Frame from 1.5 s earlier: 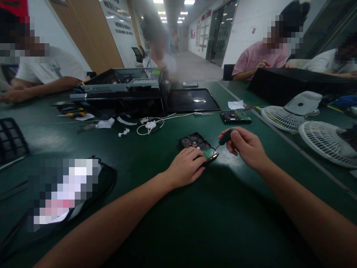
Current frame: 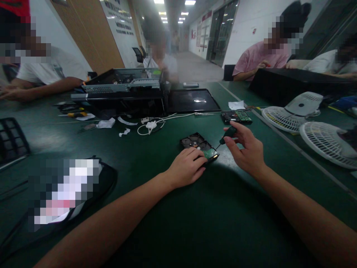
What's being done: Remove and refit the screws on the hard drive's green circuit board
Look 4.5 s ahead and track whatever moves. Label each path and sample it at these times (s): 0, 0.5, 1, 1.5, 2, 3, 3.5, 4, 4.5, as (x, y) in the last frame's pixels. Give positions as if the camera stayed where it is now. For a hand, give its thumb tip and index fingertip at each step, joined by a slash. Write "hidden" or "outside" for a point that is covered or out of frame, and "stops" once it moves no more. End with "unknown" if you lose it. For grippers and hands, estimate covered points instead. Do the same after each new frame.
right hand: (226, 140)/(230, 121) (228, 140)/(229, 122) (226, 142)/(227, 124) (225, 141)/(231, 119) (226, 140)/(231, 119) (226, 141)/(233, 127) (227, 142)/(232, 127) (225, 142)/(231, 125) (227, 139)/(237, 124)

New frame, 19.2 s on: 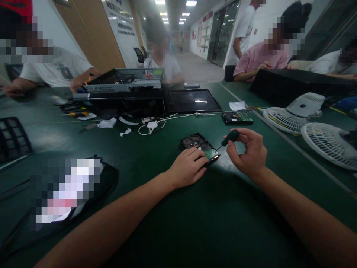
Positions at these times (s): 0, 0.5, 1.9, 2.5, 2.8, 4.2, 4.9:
screwdriver with dark green handle: (228, 139) (229, 139) (228, 139) (235, 139) (275, 124) (237, 144) (216, 159)
right hand: (228, 144)/(238, 129) (228, 142)/(239, 128) (228, 143)/(239, 130) (234, 135)/(243, 126) (269, 124)/(272, 118) (230, 144)/(231, 144) (212, 158)/(206, 158)

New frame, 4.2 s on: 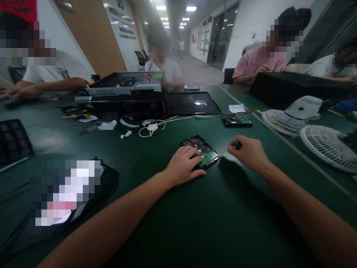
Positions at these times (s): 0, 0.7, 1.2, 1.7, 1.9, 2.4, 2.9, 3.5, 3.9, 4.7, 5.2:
screwdriver with dark green handle: (235, 146) (215, 161) (212, 165) (213, 166) (213, 165) (215, 170) (211, 192) (211, 189) (224, 151) (228, 159) (221, 165)
black hard drive with green circuit board: (200, 152) (198, 151) (198, 151) (197, 151) (197, 151) (197, 155) (191, 172) (182, 181) (184, 178) (186, 174) (186, 175)
left hand: (206, 172)/(202, 160) (207, 173)/(204, 160) (207, 172)/(204, 160) (206, 173)/(204, 160) (201, 171)/(203, 161) (204, 173)/(203, 164) (198, 191)/(198, 182) (193, 196)/(194, 190) (193, 196)/(195, 189) (200, 192)/(201, 183) (197, 190)/(201, 182)
right hand: (229, 146)/(230, 146) (211, 160)/(205, 160) (212, 164)/(205, 161) (213, 168)/(205, 162) (211, 165)/(204, 161) (214, 172)/(206, 168) (210, 194)/(204, 189) (204, 191)/(197, 190) (217, 153)/(213, 146) (228, 151)/(224, 152) (213, 160)/(216, 159)

